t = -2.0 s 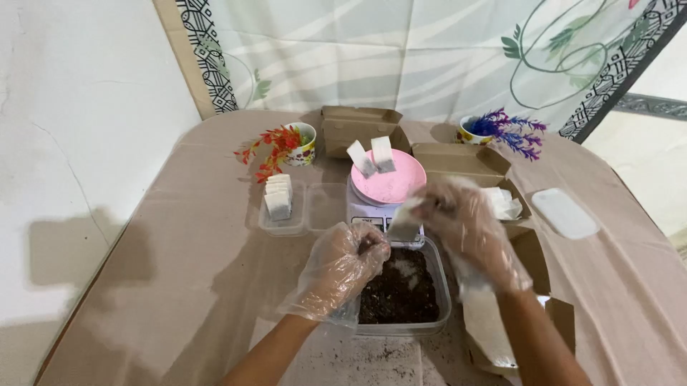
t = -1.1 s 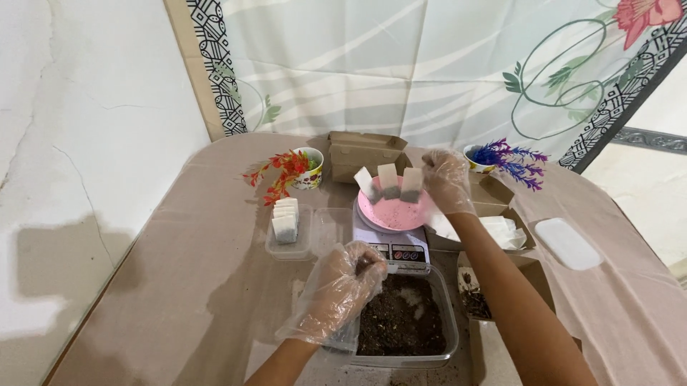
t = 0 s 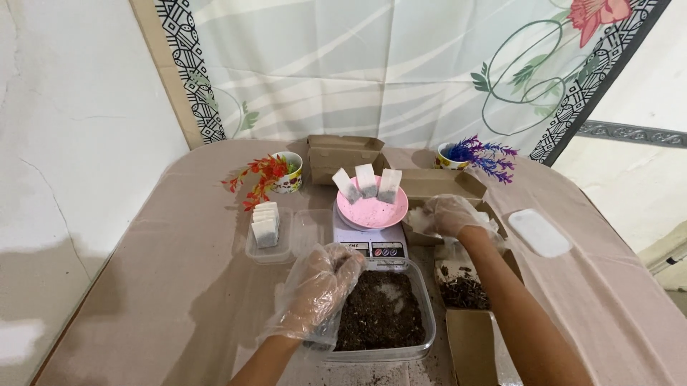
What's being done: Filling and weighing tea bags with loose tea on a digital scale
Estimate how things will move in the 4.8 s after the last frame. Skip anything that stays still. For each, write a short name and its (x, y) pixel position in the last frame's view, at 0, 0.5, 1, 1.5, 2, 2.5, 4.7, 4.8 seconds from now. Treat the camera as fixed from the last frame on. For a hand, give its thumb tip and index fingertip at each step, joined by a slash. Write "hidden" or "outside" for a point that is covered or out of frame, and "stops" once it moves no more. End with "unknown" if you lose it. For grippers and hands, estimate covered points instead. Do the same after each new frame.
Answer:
empty white tea bag: hidden hidden hidden (438, 196) (400, 237) (380, 288) (372, 254) (374, 254)
left hand: (362, 255)/(356, 279) (361, 255)/(359, 266) (365, 257)/(359, 264) (364, 257)/(360, 264) (383, 263)/(373, 235) (386, 277)/(390, 269) (361, 242)/(357, 245) (360, 244)/(358, 247)
right hand: (427, 227)/(421, 214) (451, 200)/(454, 205) (424, 232)/(427, 221) (475, 185)/(462, 184) (410, 222)/(419, 215) (376, 244)/(387, 255) (359, 266)/(367, 254) (367, 265)/(372, 250)

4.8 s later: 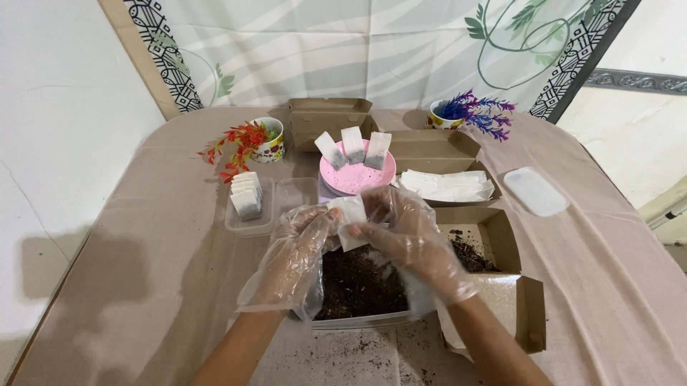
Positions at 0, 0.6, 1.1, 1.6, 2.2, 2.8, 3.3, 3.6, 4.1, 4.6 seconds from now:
empty white tea bag: (350, 222) (349, 226) (360, 230) (363, 230) (363, 226) (357, 216) (353, 208) stops
left hand: (336, 211)/(336, 216) (346, 209)/(340, 213) (373, 220)/(363, 215) (359, 231)/(355, 230) (351, 224)/(346, 223) (355, 225)/(356, 223) (365, 223)/(354, 213) (363, 225)/(360, 220) (360, 228)/(355, 212) (362, 216)/(354, 202)
right hand: (340, 234)/(348, 217) (356, 231)/(361, 209) (373, 214)/(369, 216) (370, 215)/(369, 212) (382, 211)/(379, 212) (363, 212)/(368, 218) stops

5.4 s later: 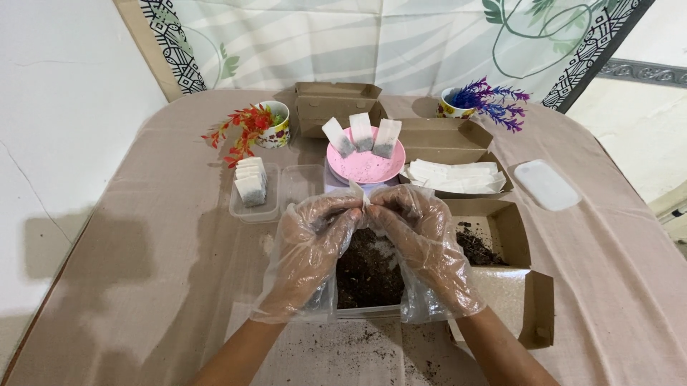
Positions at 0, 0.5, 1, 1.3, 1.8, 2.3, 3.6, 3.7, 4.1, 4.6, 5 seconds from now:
empty white tea bag: (362, 196) (359, 195) (360, 197) (359, 198) (355, 199) (361, 206) (370, 204) (372, 205) (376, 210) (382, 208) (375, 210)
left hand: (372, 205)/(359, 197) (377, 201)/(358, 195) (368, 210)/(363, 205) (372, 202)/(358, 199) (368, 214)/(359, 205) (369, 216)/(361, 193) (374, 218)/(369, 211) (373, 215)/(370, 213) (376, 218)/(374, 223) (373, 219)/(372, 211) (354, 214)/(361, 207)
right hand: (366, 203)/(371, 210) (367, 202)/(372, 208) (365, 204)/(371, 210) (364, 205)/(370, 212) (363, 208)/(368, 215) (373, 217)/(388, 208) (388, 202)/(394, 195) (383, 203)/(389, 194) (376, 215)/(383, 199) (389, 213)/(392, 202) (377, 226)/(386, 231)

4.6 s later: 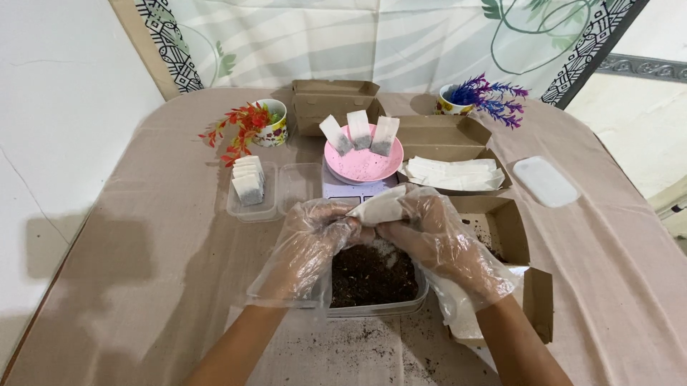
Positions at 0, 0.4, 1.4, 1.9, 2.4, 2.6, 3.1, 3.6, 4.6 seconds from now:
empty white tea bag: (379, 207) (372, 208) (346, 191) stops
left hand: (370, 218)/(369, 209) (351, 213)/(359, 205) (333, 202)/(335, 193) (320, 198)/(332, 193) (310, 195)/(327, 192) (323, 198)/(332, 193) (313, 195)/(326, 192) (325, 198)/(331, 192) (328, 198)/(328, 191)
right hand: (386, 211)/(390, 200) (374, 225)/(384, 230) (400, 214)/(377, 177) (368, 261)/(368, 258) (360, 264)/(356, 255) (355, 249)/(356, 252) (385, 246)/(394, 245) (370, 257)/(362, 253) (384, 259)/(387, 256)

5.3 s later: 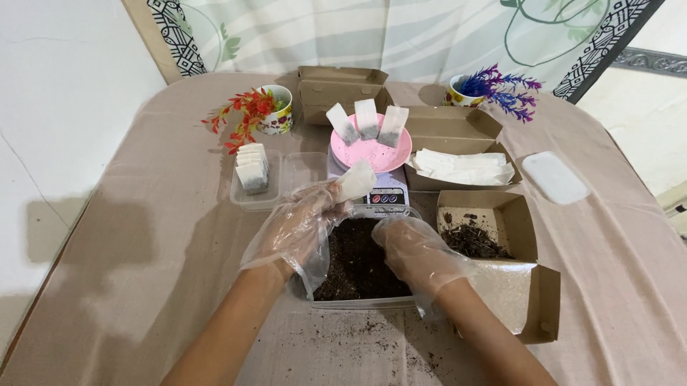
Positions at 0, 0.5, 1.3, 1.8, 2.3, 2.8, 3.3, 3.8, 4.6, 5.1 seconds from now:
left hand: (338, 189)/(337, 183) (310, 189)/(330, 183) (337, 190)/(337, 186) (331, 197)/(334, 191) (331, 197)/(336, 190) (331, 191)/(340, 183) (307, 185)/(330, 181) (335, 186)/(339, 181) (324, 190)/(335, 186) (334, 195)/(341, 187)
right hand: (389, 245)/(388, 240) (395, 238)/(395, 240) (377, 244)/(372, 239) (382, 242)/(378, 240) (440, 209)/(433, 209) (442, 222)/(440, 223) (399, 262)/(392, 263) (384, 231)/(378, 230) (377, 273)/(360, 257) (393, 226)/(386, 234)

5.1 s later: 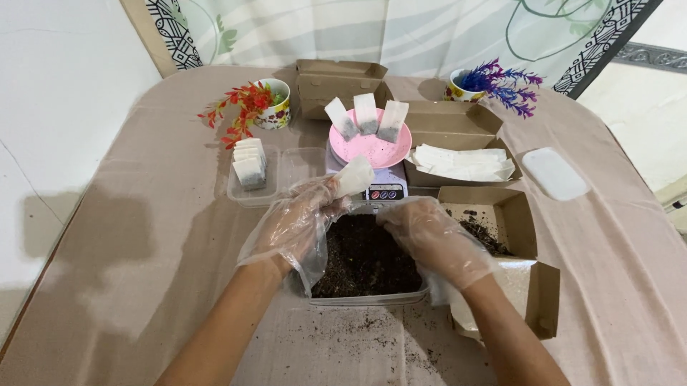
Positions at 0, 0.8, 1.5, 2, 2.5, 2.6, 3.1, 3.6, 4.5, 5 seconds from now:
left hand: (333, 192)/(340, 184) (307, 183)/(327, 178) (326, 184)/(340, 179) (336, 183)/(335, 179) (336, 186)/(339, 181) (331, 186)/(338, 181) (329, 189)/(334, 186) (316, 182)/(323, 179) (327, 185)/(331, 182) (331, 184)/(333, 181)
right hand: (392, 223)/(386, 231) (389, 225)/(378, 217) (387, 215)/(383, 227) (371, 226)/(373, 233) (350, 235)/(355, 238) (361, 236)/(365, 238) (376, 238)/(380, 242) (420, 214)/(415, 217) (399, 238)/(404, 243) (407, 242)/(404, 240)

